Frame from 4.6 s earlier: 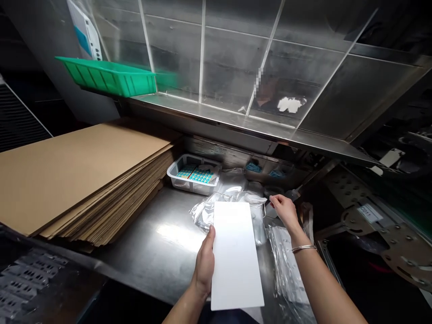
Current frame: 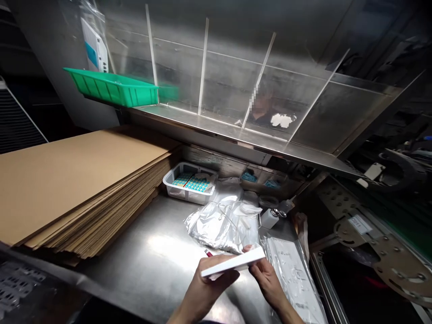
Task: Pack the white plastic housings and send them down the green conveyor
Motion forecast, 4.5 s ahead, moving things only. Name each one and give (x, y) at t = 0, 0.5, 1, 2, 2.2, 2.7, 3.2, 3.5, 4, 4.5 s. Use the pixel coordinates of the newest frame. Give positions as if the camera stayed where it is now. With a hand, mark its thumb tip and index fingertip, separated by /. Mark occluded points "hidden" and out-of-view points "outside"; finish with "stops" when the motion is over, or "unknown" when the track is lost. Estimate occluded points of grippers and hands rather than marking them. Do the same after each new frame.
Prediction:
white plastic housing: (234, 262) (247, 277) (234, 255) (240, 255) (243, 252) (225, 244) (226, 241) (224, 242) (219, 250) (166, 259)
small white wipe: hidden hidden hidden hidden hidden (247, 218) (273, 211) (262, 208) (247, 209) hidden
left hand: (238, 273)/(240, 262) (247, 289)/(253, 284) (212, 233)/(224, 240) (218, 242)/(227, 244) (222, 251)/(223, 237) (212, 279)/(204, 242) (212, 271)/(205, 240) (213, 274)/(204, 239) (201, 290)/(194, 253) (147, 289)/(147, 268)
right hand: (248, 264)/(242, 251) (249, 273)/(244, 259) (252, 263)/(250, 255) (248, 260)/(246, 260) (247, 260)/(244, 261) (246, 221)/(244, 217) (278, 213)/(276, 210) (264, 216)/(261, 211) (249, 215)/(245, 213) (206, 236)/(203, 237)

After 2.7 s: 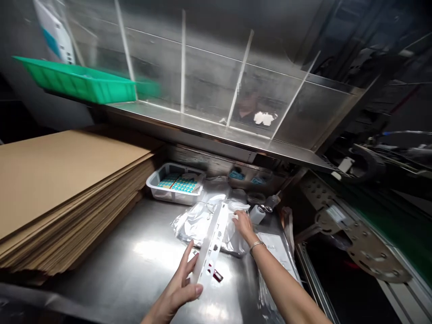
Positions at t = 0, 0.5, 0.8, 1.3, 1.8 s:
white plastic housing: (211, 244) (212, 241) (210, 242) (205, 251) (148, 266)
small white wipe: (235, 216) (261, 208) (248, 205) (234, 207) hidden
left hand: (195, 282)/(190, 244) (196, 273)/(191, 242) (197, 277)/(190, 241) (184, 294)/(179, 257) (125, 302)/(127, 278)
right hand: (234, 219)/(232, 216) (265, 209)/(263, 206) (250, 213)/(247, 208) (237, 213)/(233, 211) (194, 238)/(192, 239)

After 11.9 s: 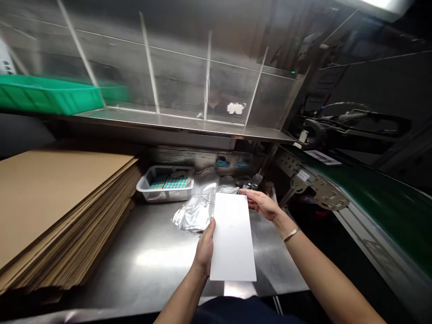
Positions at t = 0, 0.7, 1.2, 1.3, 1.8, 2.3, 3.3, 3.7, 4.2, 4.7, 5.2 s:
white plastic housing: (233, 237) (222, 219) (233, 212) (231, 212) (239, 228) (229, 220) (230, 223) (229, 224) (229, 223) (229, 220) (174, 257)
left hand: (217, 219)/(228, 217) (205, 210)/(219, 209) (256, 236)/(226, 210) (250, 229)/(223, 207) (241, 228)/(245, 235) (209, 211)/(219, 214) (215, 221)/(221, 220) (216, 221)/(223, 221) (217, 223)/(219, 220) (230, 241)/(215, 219) (180, 264)/(175, 259)
right hand: (246, 193)/(240, 191) (242, 227)/(236, 233) unknown

